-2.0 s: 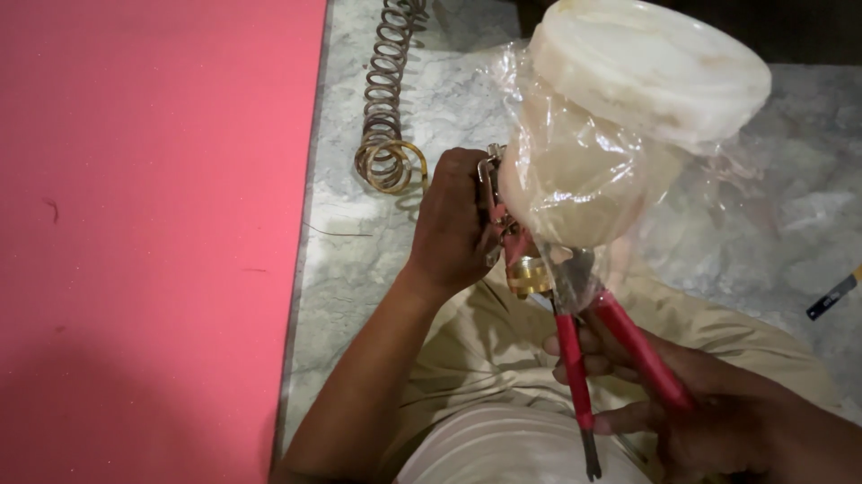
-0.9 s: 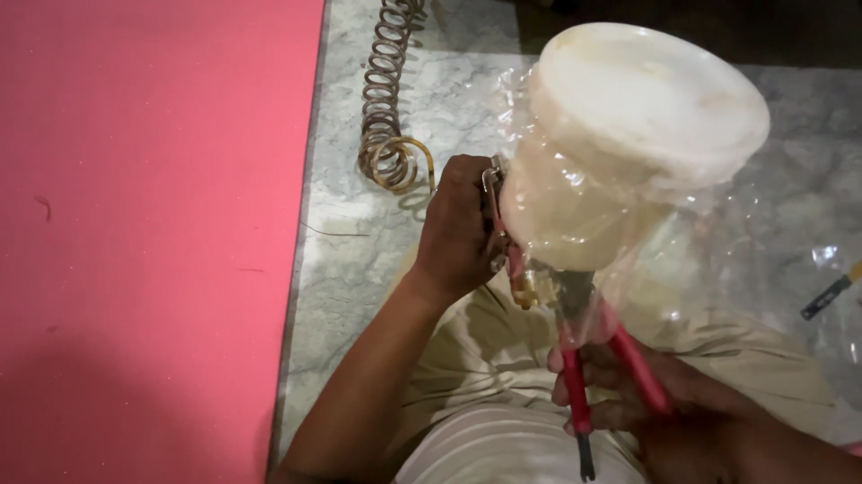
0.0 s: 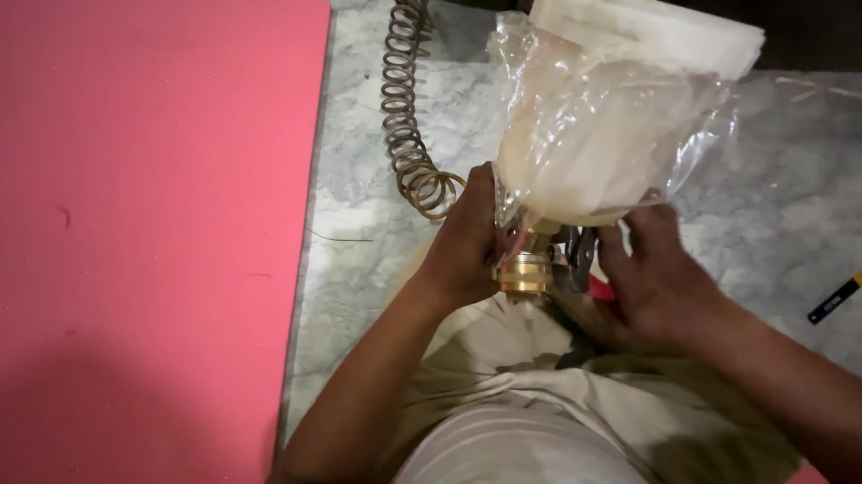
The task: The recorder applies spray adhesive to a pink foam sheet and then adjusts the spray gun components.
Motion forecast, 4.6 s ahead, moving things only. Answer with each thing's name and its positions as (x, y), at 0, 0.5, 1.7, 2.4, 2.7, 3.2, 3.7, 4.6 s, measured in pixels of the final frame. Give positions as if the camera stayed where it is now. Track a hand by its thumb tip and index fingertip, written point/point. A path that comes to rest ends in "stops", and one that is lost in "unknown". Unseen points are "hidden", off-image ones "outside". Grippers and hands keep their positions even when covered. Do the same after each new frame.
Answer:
spray gun with white cup: (566, 175) (512, 161) (506, 127) (527, 125) (508, 153) (465, 108) (487, 116) (483, 116)
red-handled pincers: (590, 276) (642, 218) (665, 337) stops
brass air cap: (524, 278) (483, 268) (477, 239) (421, 193) (412, 202) (382, 146) (401, 145) (400, 148)
left hand: (519, 230)/(514, 172) (516, 224)/(502, 161) (517, 233)/(487, 161) (509, 233)/(511, 172) (480, 224)/(471, 149) (456, 188)/(464, 168) (466, 193)/(472, 166) (465, 192)/(469, 163)
right hand: (599, 298)/(600, 218) (625, 268)/(623, 224) (518, 246)/(540, 242) (516, 243)/(524, 182) (471, 237)/(461, 222) (527, 192)/(534, 171) (513, 168)/(512, 169) (518, 178)/(515, 170)

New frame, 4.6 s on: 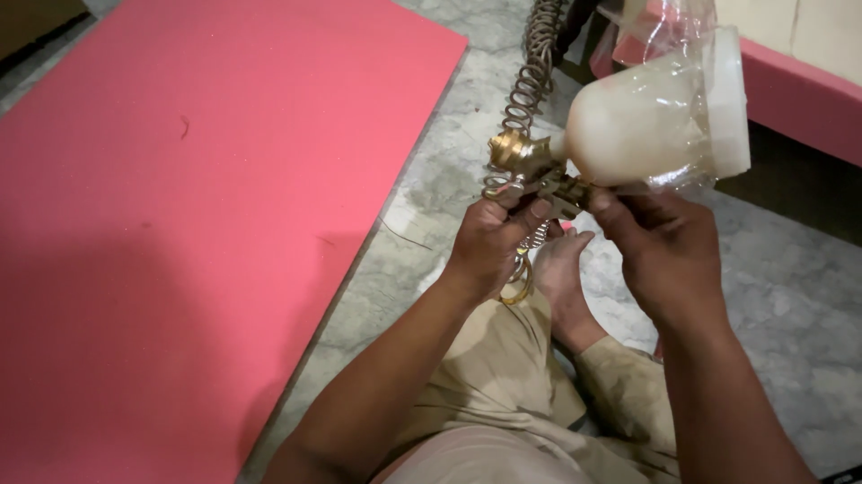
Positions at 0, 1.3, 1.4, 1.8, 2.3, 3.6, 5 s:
spray gun with white cup: (586, 145) (573, 140) (564, 136) (550, 138) (587, 154) (590, 156) (543, 149)
brass air cap: (504, 151) (495, 145) (488, 143) (478, 147) (506, 150) (510, 155) (508, 118)
left hand: (545, 205)/(556, 183) (538, 202)/(549, 188) (534, 199)/(545, 188) (526, 198)/(539, 191) (548, 213)/(562, 203) (550, 219)/(565, 212) (416, 326)/(398, 294)
right hand: (599, 203)/(598, 197) (609, 206)/(601, 194) (578, 225)/(582, 199) (578, 211)/(595, 189) (607, 212)/(596, 215) (605, 217)/(600, 212) (540, 176)/(526, 183)

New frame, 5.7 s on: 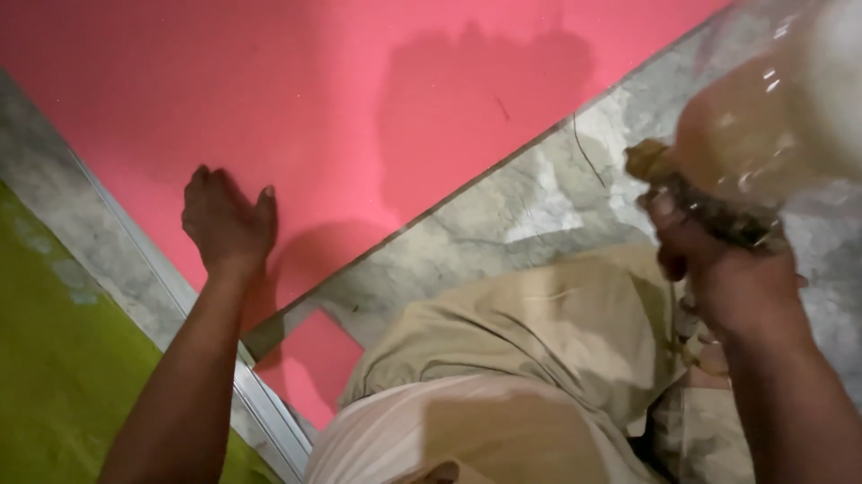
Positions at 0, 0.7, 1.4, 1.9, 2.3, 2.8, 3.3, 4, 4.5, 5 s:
spray gun with white cup: (727, 168) (686, 171) (680, 147) (676, 144) (661, 138) (654, 136) (652, 136) (650, 164) (649, 156) (669, 131)
brass air cap: (645, 160) (604, 179) (605, 153) (600, 149) (578, 147) (573, 141) (578, 142) (572, 179) (570, 164) (598, 143)
left hand: (271, 192)/(225, 177) (282, 192)/(229, 170) (322, 216)/(226, 165) (323, 214)/(229, 167) (407, 192)/(374, 155) (596, 190)/(583, 187) (583, 189)/(593, 184) (589, 228)/(572, 222) (536, 141)/(533, 122) (462, 102)/(451, 72)
right hand: (649, 202)/(656, 198) (618, 216)/(631, 201) (618, 194)/(629, 188) (611, 188)/(622, 166) (601, 209)/(604, 184) (597, 212)/(604, 178) (600, 210)/(601, 185) (593, 233)/(593, 187) (580, 223)/(593, 218) (598, 204)/(618, 210)

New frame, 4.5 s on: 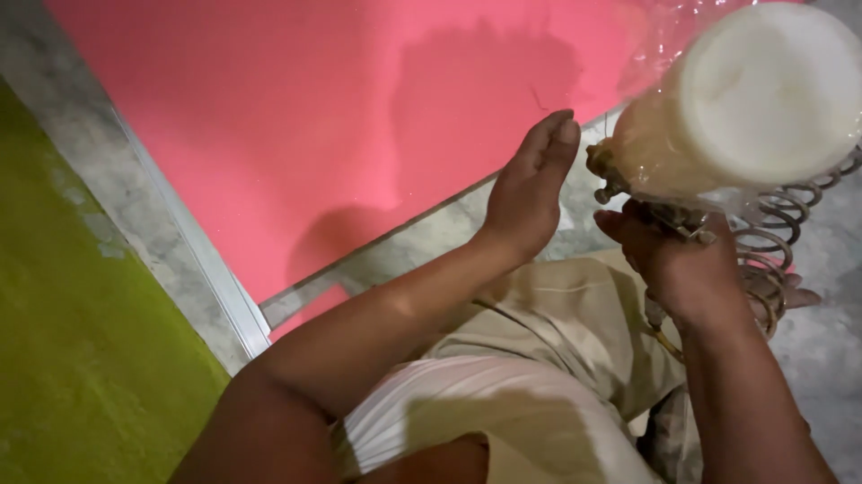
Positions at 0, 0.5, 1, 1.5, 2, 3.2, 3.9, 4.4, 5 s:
spray gun with white cup: (680, 155) (702, 131) (656, 142) (676, 130) (700, 132) outside outside outside (853, 181)
brass air cap: (599, 159) (629, 139) (571, 163) (587, 150) (608, 143) outside (766, 188) (728, 180) (726, 178)
left hand: (569, 132)/(564, 116) (498, 88)/(485, 60) (431, 74)/(498, 80) (458, 68)/(541, 83) (492, 77)/(551, 82) outside (832, 228)/(758, 177) (747, 118)/(678, 171) (765, 125)/(748, 127)
right hand: (604, 218)/(618, 214) (624, 201)/(644, 208) (584, 217)/(593, 201) (600, 208)/(607, 189) (623, 192)/(618, 160) (857, 278)/(844, 179) (769, 267)/(755, 248) (736, 236)/(752, 192) (726, 230)/(742, 187)

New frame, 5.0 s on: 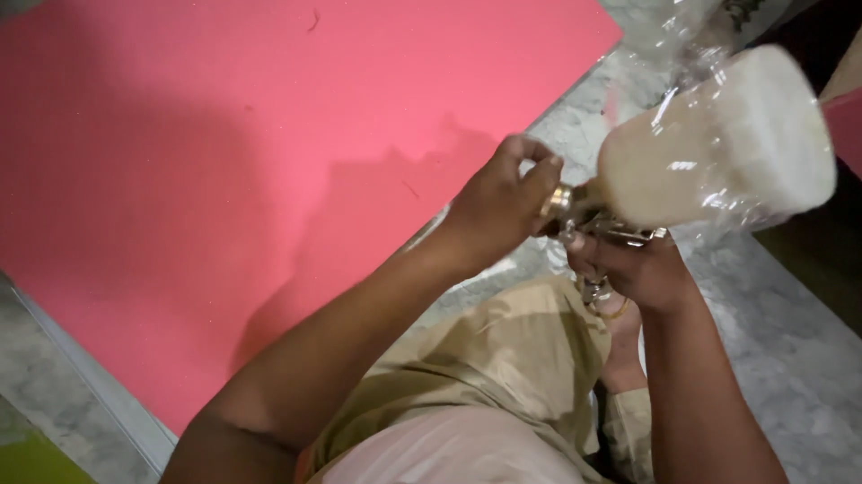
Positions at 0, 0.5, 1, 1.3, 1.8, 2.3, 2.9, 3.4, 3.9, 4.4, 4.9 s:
spray gun with white cup: (633, 186) (613, 179) (604, 182) (600, 179) (601, 179) (594, 180) (595, 178) (572, 197) (571, 200) (581, 194) (725, 185)
brass air cap: (552, 203) (543, 198) (535, 200) (537, 199) (536, 196) (525, 200) (533, 202) (506, 213) (507, 217) (507, 210) (528, 209)
left hand: (558, 162)/(555, 163) (541, 185)/(545, 181) (541, 173)/(540, 170) (538, 178)/(533, 153) (531, 176)/(529, 164) (529, 162)/(533, 191) (533, 189)/(535, 190) (501, 171)/(498, 226) (509, 181)/(502, 225) (499, 190)/(512, 196) (516, 218)/(525, 186)
right hand: (570, 241)/(571, 206) (560, 236)/(557, 205) (558, 237)/(555, 207) (554, 235)/(549, 213) (551, 231)/(549, 207) (548, 233)/(548, 215) (553, 234)/(551, 209) (542, 246)/(549, 222) (543, 246)/(549, 209) (551, 241)/(550, 213) (649, 246)/(625, 202)

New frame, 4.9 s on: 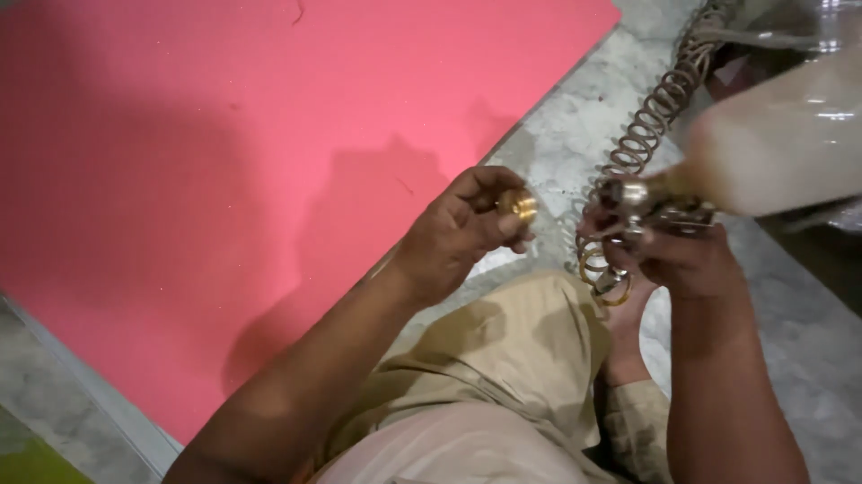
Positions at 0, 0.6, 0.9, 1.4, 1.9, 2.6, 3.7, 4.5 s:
spray gun with white cup: (714, 175) (781, 202) (768, 196) (725, 181) (710, 177) (722, 180) (730, 246) (696, 266)
brass air cap: (519, 207) (547, 219) (570, 216) hidden hidden hidden (549, 234) (541, 221)
left hand: (507, 216)/(515, 183) (599, 236)/(608, 197) (642, 227)/(638, 195) (597, 197)/(600, 187) (582, 179)/(582, 191) (564, 194)/(559, 202) (545, 261)/(554, 165) (540, 246)/(538, 132)
right hand: (641, 239)/(615, 195) (729, 267)/(677, 226) (709, 260)/(676, 209) (650, 244)/(620, 193) (640, 237)/(605, 188) (648, 234)/(623, 193) (657, 284)/(639, 223) (615, 301)/(603, 257)

